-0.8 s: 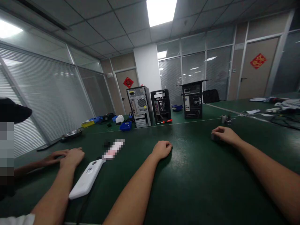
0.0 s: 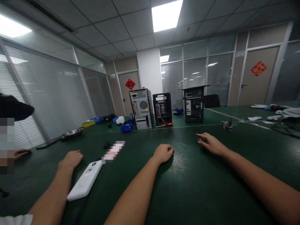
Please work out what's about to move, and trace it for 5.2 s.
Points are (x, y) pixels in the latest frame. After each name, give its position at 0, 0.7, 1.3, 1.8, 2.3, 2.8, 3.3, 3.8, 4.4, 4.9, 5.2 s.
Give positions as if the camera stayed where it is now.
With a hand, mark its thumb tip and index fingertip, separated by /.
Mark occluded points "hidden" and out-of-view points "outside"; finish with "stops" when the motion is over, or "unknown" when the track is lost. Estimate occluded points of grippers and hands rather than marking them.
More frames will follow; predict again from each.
small gray metal cylinder: (201, 140) (177, 150) (182, 150) (200, 145) (215, 140) (213, 141) stops
left hand: (174, 150)/(174, 151) (176, 152)/(176, 152) (179, 152)/(177, 155) (180, 153)/(176, 156) (179, 153)/(176, 155) (179, 153)/(177, 155) stops
right hand: (199, 141)/(195, 135) (180, 154)/(174, 145) (182, 154)/(179, 147) (188, 144)/(187, 145) (215, 135)/(214, 135) (219, 134)/(220, 132) (213, 135)/(212, 134) stops

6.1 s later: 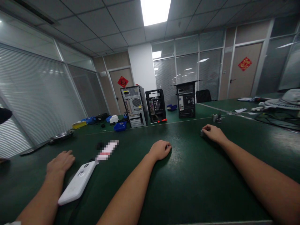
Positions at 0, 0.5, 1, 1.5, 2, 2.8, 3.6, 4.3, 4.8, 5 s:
small gray metal cylinder: (202, 133) (201, 132) (181, 142) (173, 147) (177, 145) (174, 148) hidden hidden (209, 134) (209, 134)
right hand: (203, 130)/(203, 130) (200, 135)/(198, 129) (182, 144)/(176, 139) (177, 150)/(169, 144) (180, 148)/(172, 142) (173, 148)/(171, 147) (203, 130)/(202, 131) (205, 127)/(204, 127) unknown

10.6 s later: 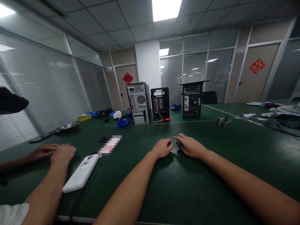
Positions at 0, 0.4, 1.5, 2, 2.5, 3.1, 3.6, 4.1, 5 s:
small gray metal cylinder: (179, 143) (177, 145) hidden hidden (212, 137) (212, 137) (212, 137) (212, 136) (200, 133)
right hand: (180, 147)/(172, 139) (177, 150)/(174, 144) (210, 131)/(208, 131) (207, 130)/(205, 131) (214, 132)/(213, 131) (212, 132)/(211, 131) (212, 132)/(212, 132) (212, 133)/(211, 131) (199, 136)/(196, 130)

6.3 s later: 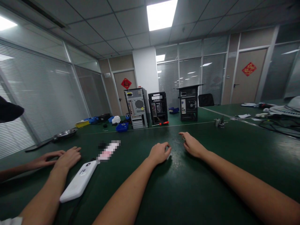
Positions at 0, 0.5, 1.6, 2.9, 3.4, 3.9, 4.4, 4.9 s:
small gray metal cylinder: (175, 148) (176, 151) hidden (213, 139) (213, 139) (212, 139) (212, 138) (182, 143)
left hand: (171, 149)/(170, 148) (174, 149)/(172, 153) stops
right hand: (184, 143)/(178, 135) (174, 153)/(173, 151) (208, 130)/(207, 131) (212, 134)/(211, 133) unknown

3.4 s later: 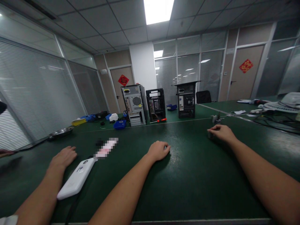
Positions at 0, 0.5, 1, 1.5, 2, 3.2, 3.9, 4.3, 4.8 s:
small gray metal cylinder: (210, 134) (209, 135) (208, 134) (179, 139) (173, 145) hidden hidden (212, 135) (212, 135)

